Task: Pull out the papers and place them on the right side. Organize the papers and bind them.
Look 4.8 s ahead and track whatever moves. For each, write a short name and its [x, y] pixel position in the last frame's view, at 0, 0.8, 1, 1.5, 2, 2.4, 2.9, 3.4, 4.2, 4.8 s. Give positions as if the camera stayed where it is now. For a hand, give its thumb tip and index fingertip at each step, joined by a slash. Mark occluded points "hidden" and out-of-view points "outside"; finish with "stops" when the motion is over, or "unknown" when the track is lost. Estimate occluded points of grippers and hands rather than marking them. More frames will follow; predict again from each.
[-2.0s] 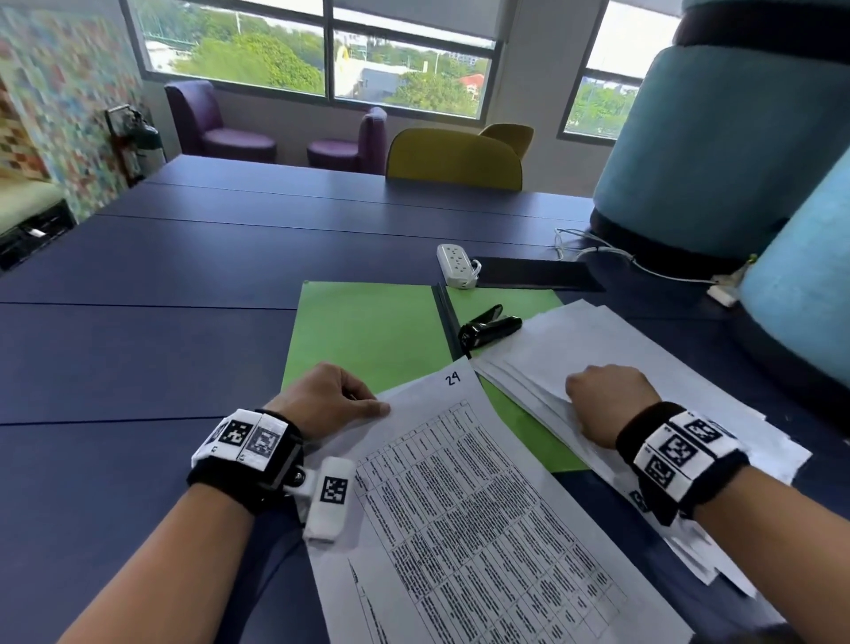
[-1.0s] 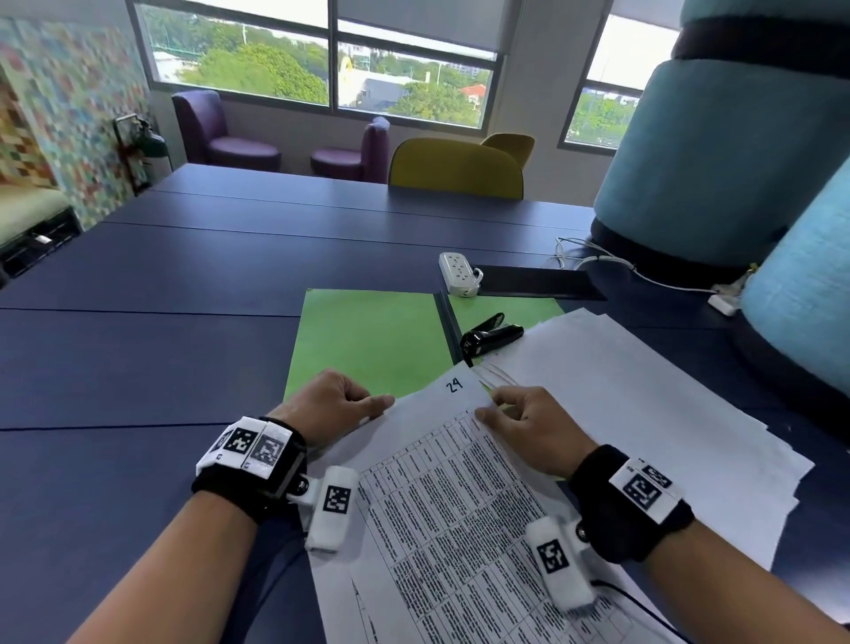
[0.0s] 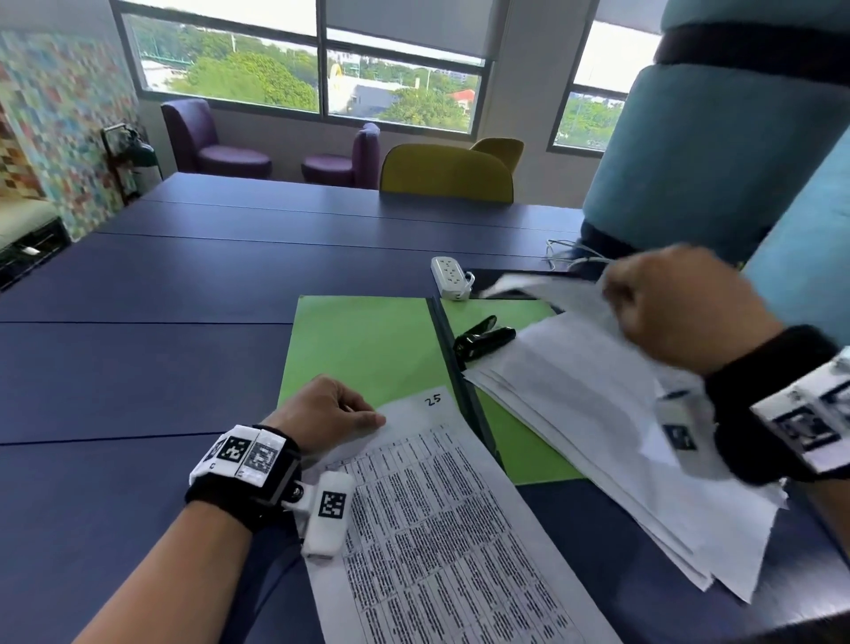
printed sheet numbered 24: [631, 359] [637, 413] [637, 413] [637, 413] hidden hidden hidden hidden hidden hidden
printed sheet numbered 25: [441, 547] [437, 532] [446, 521] [677, 330] hidden hidden hidden hidden hidden hidden
stack of white printed papers: [618, 445] [618, 445] [618, 445] [618, 445] [657, 401] [649, 404] [651, 405] [648, 402] [631, 384] [647, 379]
left hand: [385, 415]/[375, 429] [377, 416]/[382, 413] [375, 402]/[379, 394] [435, 383]/[443, 370] [519, 407]/[506, 396] [542, 367]/[520, 378] [530, 380]/[516, 399] [539, 386]/[533, 396] [564, 386]/[556, 392] [568, 394]/[567, 395]
right hand: [618, 293]/[609, 297] [489, 406]/[505, 431] [478, 449]/[501, 462] [672, 215]/[668, 224] [517, 397]/[555, 411] [545, 449]/[559, 384] [581, 426]/[571, 405] [614, 479]/[575, 412] [636, 445]/[611, 407] [663, 438]/[644, 424]

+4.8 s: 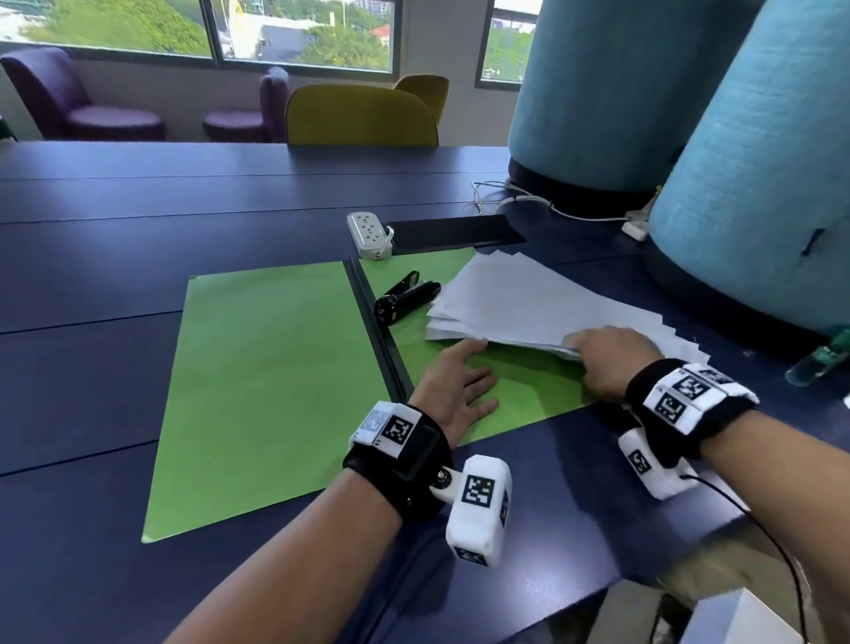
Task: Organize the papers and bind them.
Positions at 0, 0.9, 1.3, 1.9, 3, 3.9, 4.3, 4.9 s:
stack of white printed papers: [564, 319] [461, 192] [380, 178] [142, 171] [104, 159] [145, 289] [36, 23] [80, 175]
left hand: [489, 346]/[490, 346] [411, 274]/[417, 269] [314, 204]/[279, 215] [130, 222]/[110, 218] [135, 219]/[126, 232] [150, 186]/[183, 176] [107, 176]/[109, 181] [108, 182]/[86, 188]
right hand: [589, 373]/[571, 363] [598, 240]/[585, 216] [470, 256]/[461, 228] [322, 235]/[323, 226] [278, 195]/[285, 209] [274, 204]/[277, 214] [298, 155]/[308, 173] [286, 187]/[308, 225]

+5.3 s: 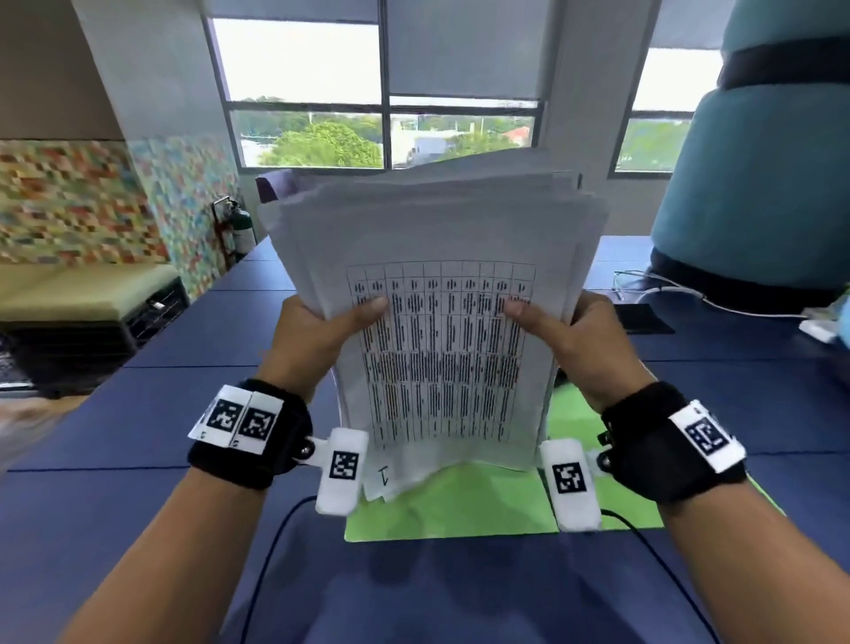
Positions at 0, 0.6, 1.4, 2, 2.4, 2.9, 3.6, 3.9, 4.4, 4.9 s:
stack of white printed papers: [438, 332] [473, 242] [451, 238] [452, 246] [451, 345] [442, 351] [438, 364] [444, 363] [459, 278] [426, 381]
left hand: [390, 302]/[377, 285] [408, 181]/[398, 171] [403, 316]/[394, 326] [413, 247]/[402, 239] [412, 252]/[397, 207] [391, 252]/[384, 217] [405, 265]/[392, 238] [438, 244]/[438, 235] [352, 316]/[338, 298] [335, 336]/[327, 346]
right hand: [503, 306]/[508, 303] [539, 184]/[554, 183] [498, 332]/[496, 336] [514, 212]/[538, 221] [502, 235]/[502, 204] [508, 210]/[519, 118] [507, 186]/[492, 169] [466, 274]/[477, 276] [580, 235]/[579, 255] [524, 386]/[509, 364]

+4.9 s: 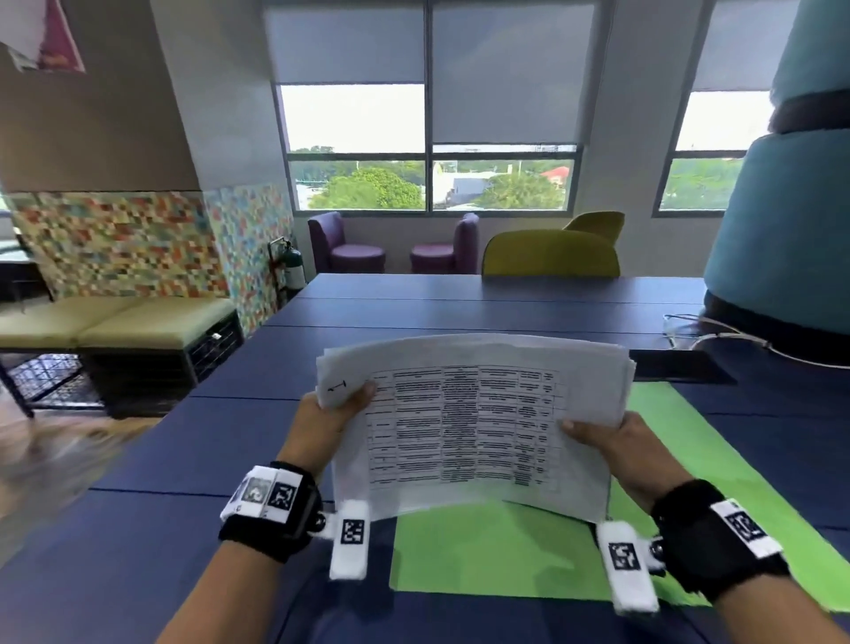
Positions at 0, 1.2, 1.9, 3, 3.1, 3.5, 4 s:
stack of white printed papers: [471, 428] [463, 371] [462, 431] [450, 428] [451, 429] [456, 387] [448, 432]
left hand: [385, 380]/[376, 388] [356, 344]/[355, 345] [328, 337]/[332, 351] [370, 412]/[361, 404] [374, 415]/[362, 404] [373, 365]/[366, 362] [364, 403]/[363, 406]
right hand: [573, 439]/[554, 412] [556, 371]/[554, 361] [544, 406]/[539, 387] [586, 341]/[579, 371] [584, 344]/[582, 371] [609, 304]/[608, 358] [583, 337]/[570, 368]

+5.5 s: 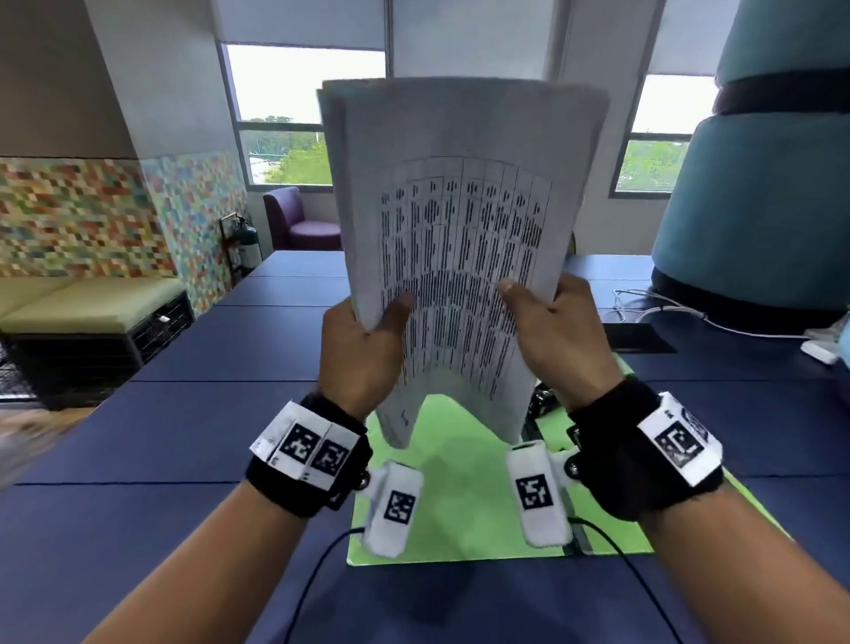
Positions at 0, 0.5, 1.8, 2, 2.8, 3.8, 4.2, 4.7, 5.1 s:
stack of white printed papers: [458, 259] [441, 276] [523, 237] [512, 249] [449, 384] [483, 291] [420, 345] [444, 267] [439, 261]
black stapler: [542, 401] [542, 401] [542, 401] [542, 401] [542, 401] [542, 401] [543, 394] [572, 355] [559, 350]
left hand: [406, 290]/[409, 299] [402, 351]/[403, 350] [394, 338]/[387, 327] [435, 337]/[425, 339] [363, 402]/[359, 405] [450, 396]/[435, 404] [425, 399]/[417, 403] [461, 348]/[463, 356] [449, 348]/[447, 344]
right hand: [502, 274]/[487, 277] [489, 357]/[480, 365] [526, 317]/[512, 309] [519, 333]/[516, 319] [530, 411]/[521, 392] [577, 244]/[577, 229] [531, 360]/[561, 387] [554, 395]/[564, 384] [562, 318]/[537, 350]

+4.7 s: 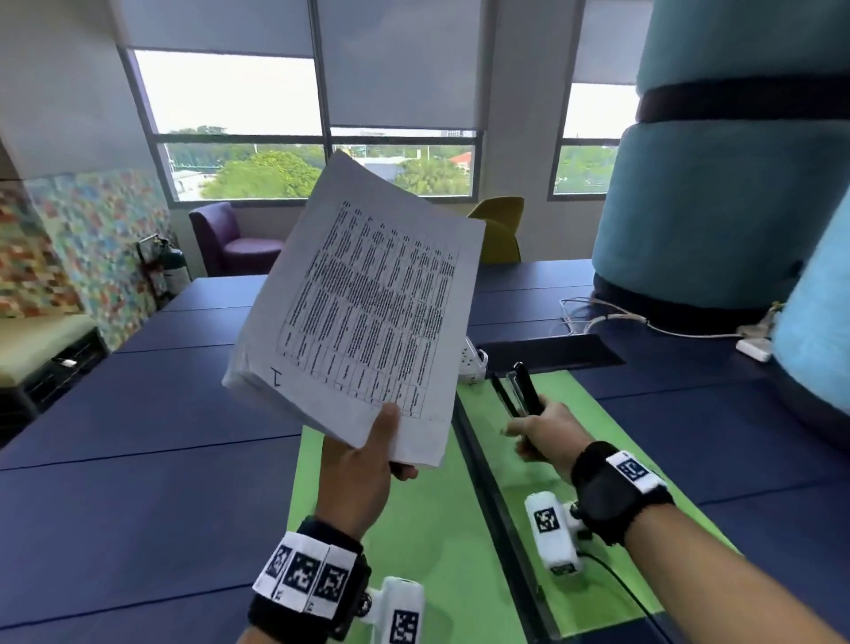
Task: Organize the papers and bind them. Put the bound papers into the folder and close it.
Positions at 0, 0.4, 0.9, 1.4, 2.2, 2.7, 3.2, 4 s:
stack of white printed papers: [365, 308] [359, 301] [386, 284] [379, 316] [336, 342] [339, 348] [315, 374] [495, 385]
black stapler: [519, 398] [500, 416] [458, 416] [447, 457] [434, 490] [433, 499] [440, 541] [431, 577]
left hand: [392, 405]/[396, 411] [379, 404]/[376, 400] [394, 409]/[385, 398] [381, 405]/[392, 431] [367, 410]/[384, 420] [366, 411]/[382, 419] [342, 405]/[346, 400] [355, 412]/[348, 420]
right hand: [506, 434]/[515, 420] [506, 356]/[480, 396] [438, 352]/[443, 387] [421, 396]/[410, 442] [411, 424]/[406, 471] [401, 437]/[402, 469] [389, 499]/[423, 494] [516, 342]/[515, 268]

